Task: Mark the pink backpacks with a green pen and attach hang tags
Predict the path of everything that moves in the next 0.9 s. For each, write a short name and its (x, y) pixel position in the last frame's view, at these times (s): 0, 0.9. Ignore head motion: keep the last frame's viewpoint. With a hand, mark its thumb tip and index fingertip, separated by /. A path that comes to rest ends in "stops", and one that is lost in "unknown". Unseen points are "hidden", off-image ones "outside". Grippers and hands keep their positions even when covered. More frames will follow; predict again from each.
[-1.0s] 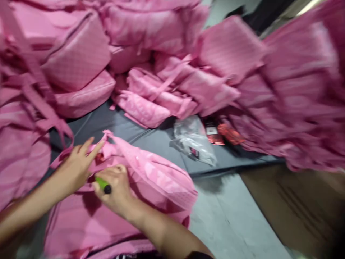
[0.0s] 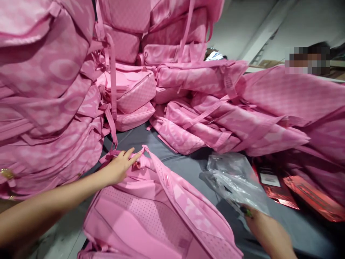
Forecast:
green pen: (247, 212) (137, 175)
pink backpack: (156, 212) (132, 201)
small black and pink tag: (201, 188) (131, 172)
left hand: (123, 172)/(141, 152) (119, 173)/(124, 173)
right hand: (250, 212)/(241, 205) (138, 175)/(129, 169)

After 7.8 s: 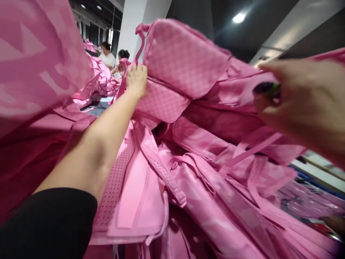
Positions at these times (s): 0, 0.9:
pink backpack: (189, 65) (232, 116)
left hand: (148, 96)/(145, 70) (128, 180)/(120, 190)

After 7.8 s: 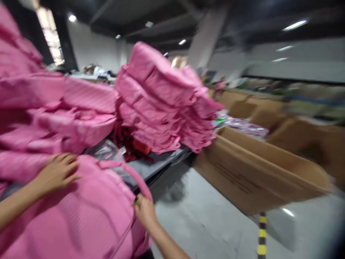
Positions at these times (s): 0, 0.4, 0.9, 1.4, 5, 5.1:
green pen: (137, 202) (138, 217) (128, 203) (115, 185) (97, 188) (106, 174)
pink backpack: (81, 212) (81, 234) (67, 218) (62, 217) (110, 198) (91, 213)
right hand: (136, 207)/(136, 206) (131, 218)/(137, 224) (128, 188)/(124, 195) (105, 187)/(109, 187) (90, 194)/(91, 183) (98, 185)/(101, 174)

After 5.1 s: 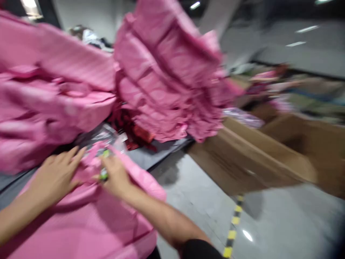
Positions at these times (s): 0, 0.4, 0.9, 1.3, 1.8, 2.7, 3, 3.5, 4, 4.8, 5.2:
green pen: (105, 165) (94, 152) (97, 162) (98, 161) (105, 168) (82, 179) (89, 179) (80, 182) (97, 176) (90, 181) (80, 189)
pink backpack: (89, 212) (84, 224) (86, 215) (86, 211) (82, 207) (77, 210) (80, 209) (81, 211) (82, 213) (91, 211) (96, 215)
left hand: (82, 172)/(84, 151) (76, 175)/(80, 150) (76, 174)/(81, 151) (82, 175)/(85, 148) (85, 172)/(92, 147) (80, 172)/(91, 149) (80, 172)/(91, 149) unknown
right hand: (95, 178)/(98, 165) (92, 179)/(87, 154) (94, 176)/(89, 156) (96, 173)/(88, 157) (103, 172)/(100, 162) (91, 180)/(82, 183) (100, 179)/(87, 185) (88, 190)/(87, 194) (100, 182)/(93, 185) (95, 181)/(86, 183) (82, 189)/(70, 187)

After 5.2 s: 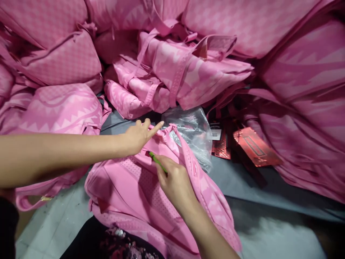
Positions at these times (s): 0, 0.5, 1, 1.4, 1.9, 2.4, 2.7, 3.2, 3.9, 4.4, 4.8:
green pen: (157, 162) (155, 158) (156, 159) (152, 155) (153, 155) (146, 151) (144, 149) (237, 173) (199, 159) (189, 145) (193, 149)
pink backpack: (159, 194) (161, 189) (160, 184) (159, 181) (158, 183) (147, 185) (143, 183) (141, 189) (147, 177) (149, 176) (151, 175)
left hand: (137, 146)/(161, 122) (139, 144)/(161, 123) (137, 140)/(160, 126) (137, 139)/(159, 125) (138, 136)/(159, 125) (138, 138)/(157, 125) (135, 135)/(155, 125) (127, 139)/(150, 129) (124, 139)/(150, 128) unknown
right hand: (159, 164)/(151, 154) (156, 160)/(148, 151) (157, 160)/(150, 152) (152, 155)/(146, 148) (153, 154)/(146, 148) (148, 152)/(140, 149) (150, 155)/(143, 153) (243, 180)/(235, 171) (208, 159)/(202, 155) (198, 147)/(194, 144) (203, 152)/(196, 147)

